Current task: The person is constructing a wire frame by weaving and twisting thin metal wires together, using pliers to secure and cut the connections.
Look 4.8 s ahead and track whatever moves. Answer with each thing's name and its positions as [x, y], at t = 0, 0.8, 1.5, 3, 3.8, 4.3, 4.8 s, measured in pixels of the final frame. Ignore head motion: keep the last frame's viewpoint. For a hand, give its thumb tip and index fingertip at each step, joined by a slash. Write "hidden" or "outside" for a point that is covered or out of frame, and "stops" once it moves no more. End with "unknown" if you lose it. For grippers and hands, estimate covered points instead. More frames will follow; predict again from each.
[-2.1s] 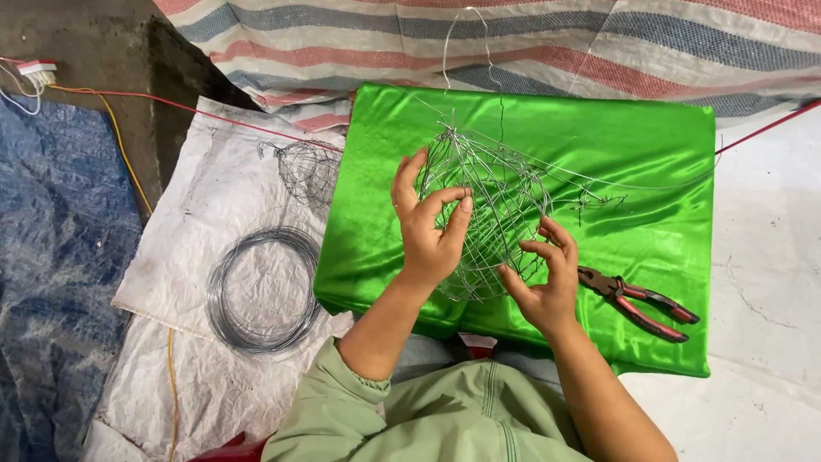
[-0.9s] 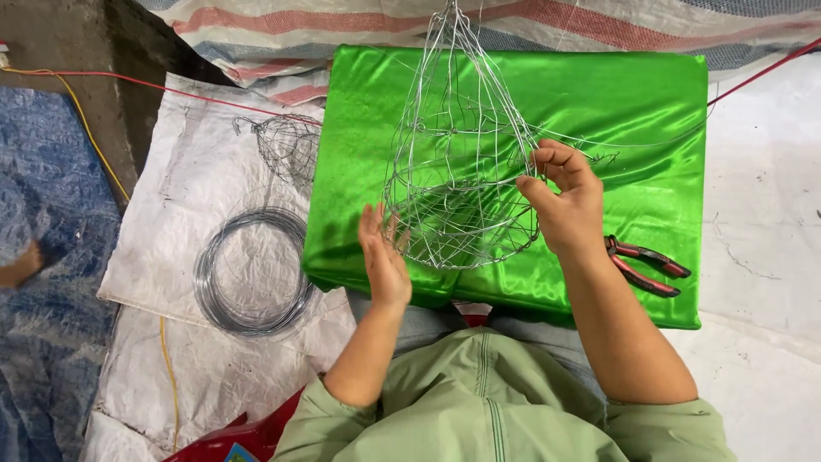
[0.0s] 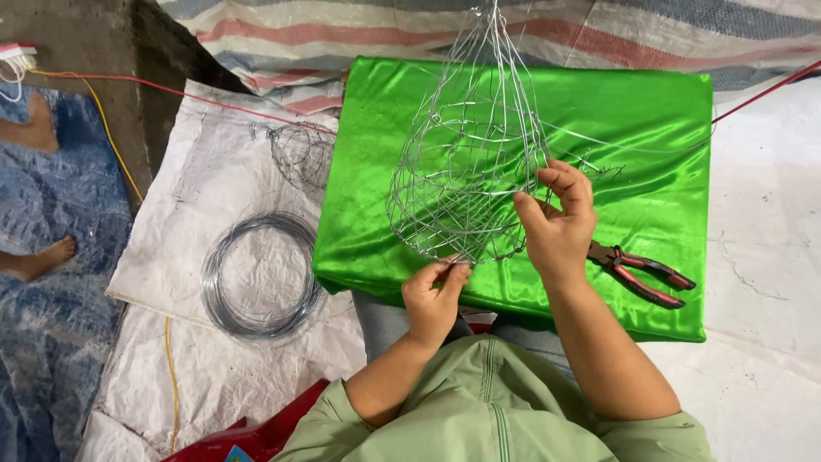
large silver wire basket frame: [472, 160] [473, 165] [471, 167] [464, 174] [470, 180] stops
left hand: [469, 262]/[467, 267] [451, 260]/[448, 260] [450, 270]/[447, 275] [448, 285]/[444, 289] [452, 291]/[448, 294] [461, 276]/[455, 277] [449, 264]/[452, 269]

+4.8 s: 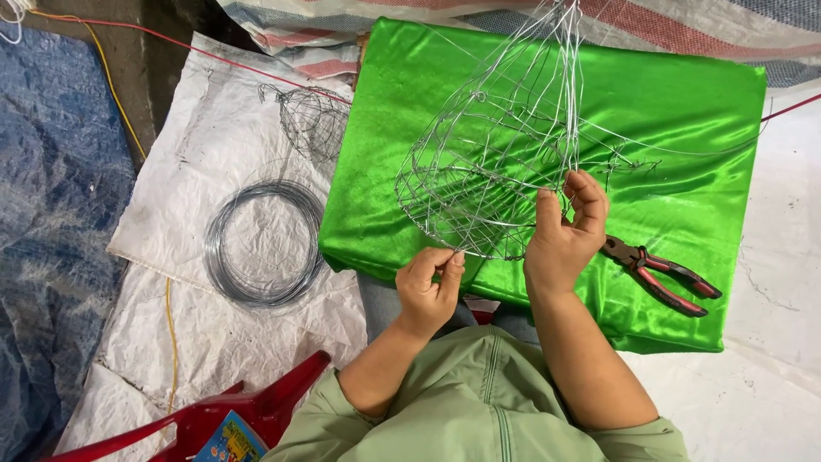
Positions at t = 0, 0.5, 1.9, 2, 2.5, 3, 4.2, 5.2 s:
large silver wire basket frame: [494, 157] [494, 155] [487, 156] [482, 156] [485, 157] [498, 158] [490, 115] [478, 119]
left hand: [461, 251]/[462, 256] [469, 263]/[461, 275] [485, 253]/[469, 257] [478, 246]/[466, 235] [448, 240]/[449, 229] [472, 253]/[472, 249] [473, 233]/[445, 185] [477, 243]/[443, 185]
right hand: [546, 186]/[573, 175] [540, 183]/[566, 171] [532, 192]/[551, 173] [527, 194]/[547, 174] [530, 194]/[550, 174] [552, 185]/[573, 166] [495, 270]/[502, 261] [488, 243]/[487, 248]

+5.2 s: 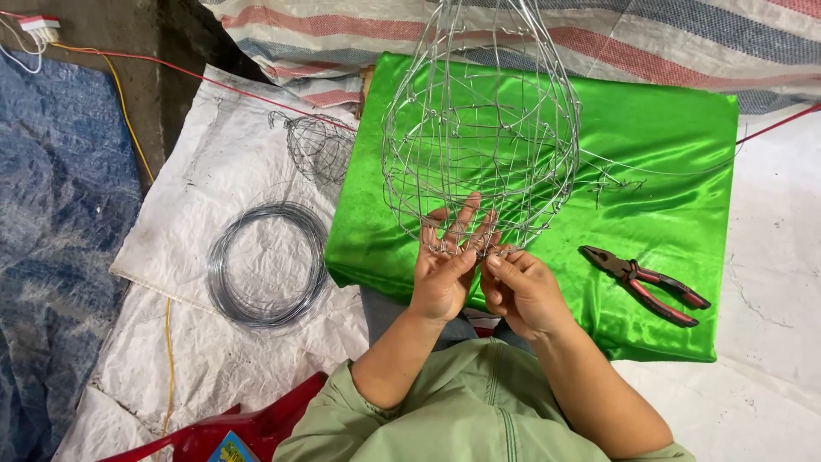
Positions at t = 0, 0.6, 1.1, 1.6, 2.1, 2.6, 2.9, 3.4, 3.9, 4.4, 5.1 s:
large silver wire basket frame: [481, 139] [479, 141] [482, 143] [490, 143] [502, 148] [495, 147] [501, 147] [500, 148] [496, 168] [502, 177] [484, 172]
left hand: [483, 251]/[450, 198] [495, 264]/[452, 228] [493, 264]/[454, 231] [489, 268]/[456, 226] [473, 265]/[456, 217] [471, 269]/[451, 218] [482, 274]/[457, 221] [484, 272]/[461, 221] [476, 280]/[454, 235] [476, 280]/[460, 237] [458, 272]/[441, 229]
right hand: [492, 254]/[491, 259] [469, 214]/[499, 193] [500, 202]/[496, 204] [528, 211]/[537, 188] [556, 251]/[559, 240] [543, 257]/[540, 250] [532, 255]/[538, 257] [532, 244]/[532, 253] [556, 220]/[562, 210] [563, 191]/[558, 205] [584, 176]/[573, 190]

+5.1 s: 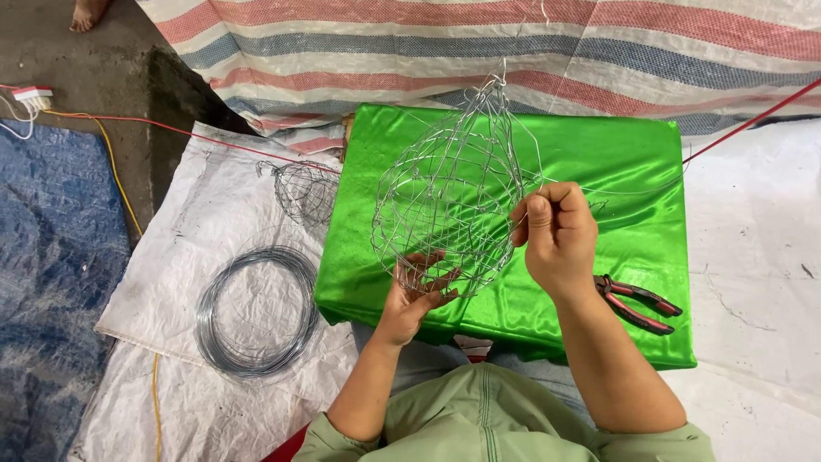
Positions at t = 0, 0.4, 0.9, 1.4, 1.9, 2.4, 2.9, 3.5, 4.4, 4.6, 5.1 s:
large silver wire basket frame: [454, 199] [451, 199] [451, 213] [465, 215] [459, 228] [458, 229] [471, 222] stops
left hand: [441, 294]/[421, 256] [438, 290]/[418, 255] [425, 280]/[416, 253] [422, 272]/[408, 266] [470, 203]/[447, 163] [455, 188]/[460, 174] [455, 193]/[453, 180] [463, 195]/[453, 179] [472, 208]/[454, 191] [470, 206]/[460, 191] [455, 197]/[459, 191]
right hand: [538, 196]/[531, 209] [560, 166]/[551, 174] [506, 226]/[494, 200] [501, 247]/[487, 219] [514, 271]/[492, 254] [486, 290]/[474, 271] [498, 277]/[485, 268] [493, 239]/[493, 233] [487, 239]/[475, 226] [485, 236]/[474, 224] [474, 275]/[467, 268]

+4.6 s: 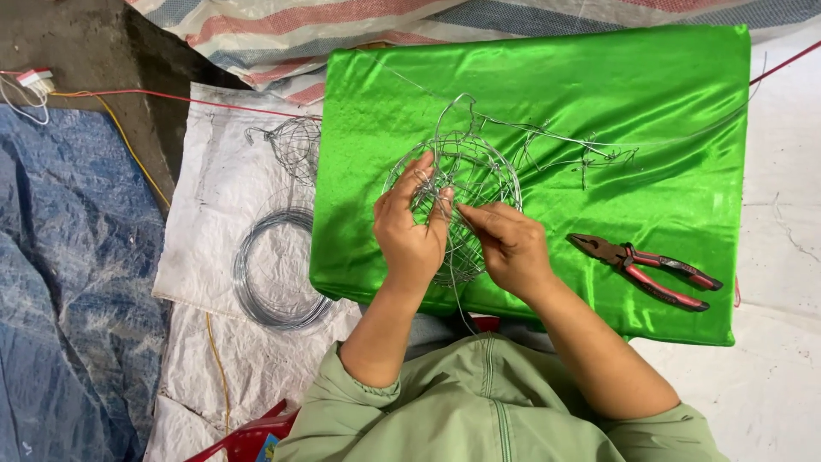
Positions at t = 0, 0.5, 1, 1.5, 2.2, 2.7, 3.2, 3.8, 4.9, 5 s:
large silver wire basket frame: [452, 203] [454, 204] [451, 194] [456, 192] [397, 196] [399, 198] [413, 209] [420, 217] [424, 236] [419, 235]
left hand: [449, 188]/[433, 173] [432, 177]/[434, 171] [412, 157]/[414, 156] [394, 147]/[397, 144] [296, 143]/[301, 146] [300, 166]/[306, 163] [311, 196]/[329, 197] [305, 211]/[333, 203] [323, 196]/[329, 187] [345, 184]/[393, 169]
right hand: [474, 218]/[458, 207] [458, 272]/[450, 264] [458, 300]/[444, 283] [428, 318]/[422, 291] [488, 263]/[473, 257] [484, 277]/[484, 271] [500, 285]/[497, 279] [502, 290]/[494, 288] [490, 338]/[477, 329] [486, 339]/[469, 332]

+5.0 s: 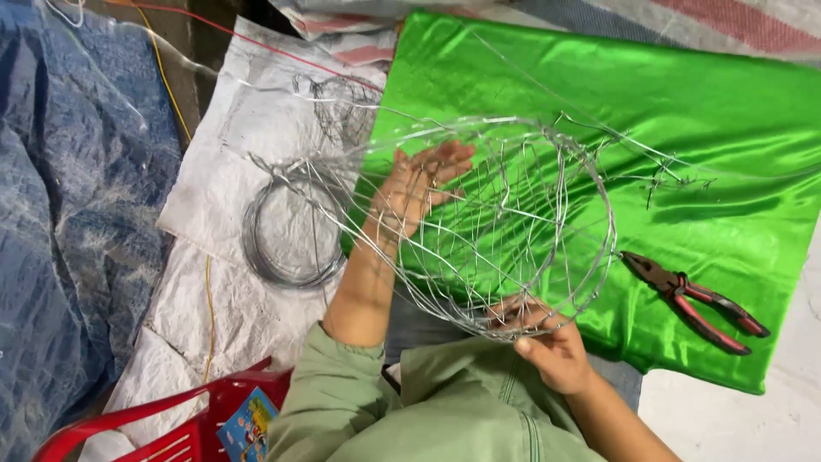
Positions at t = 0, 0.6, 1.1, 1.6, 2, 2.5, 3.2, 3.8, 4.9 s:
large silver wire basket frame: [468, 221] [486, 203] [495, 194] [510, 191] [525, 191] [536, 180] [521, 187] [507, 190] [504, 196]
left hand: [401, 149]/[455, 144] [428, 163]/[445, 150] [407, 155]/[424, 156] [420, 157]/[431, 151] [429, 157]/[437, 152] [425, 151]/[427, 152] [434, 182]/[420, 194] [438, 194]/[421, 203] [457, 211]/[429, 230]
right hand: [517, 345]/[498, 333] [533, 339]/[526, 326] [538, 333]/[535, 322] [543, 337]/[537, 320] [552, 332]/[545, 313] [579, 307]/[570, 298] [577, 270]/[563, 261] [639, 301]/[626, 268] [630, 253]/[615, 226]

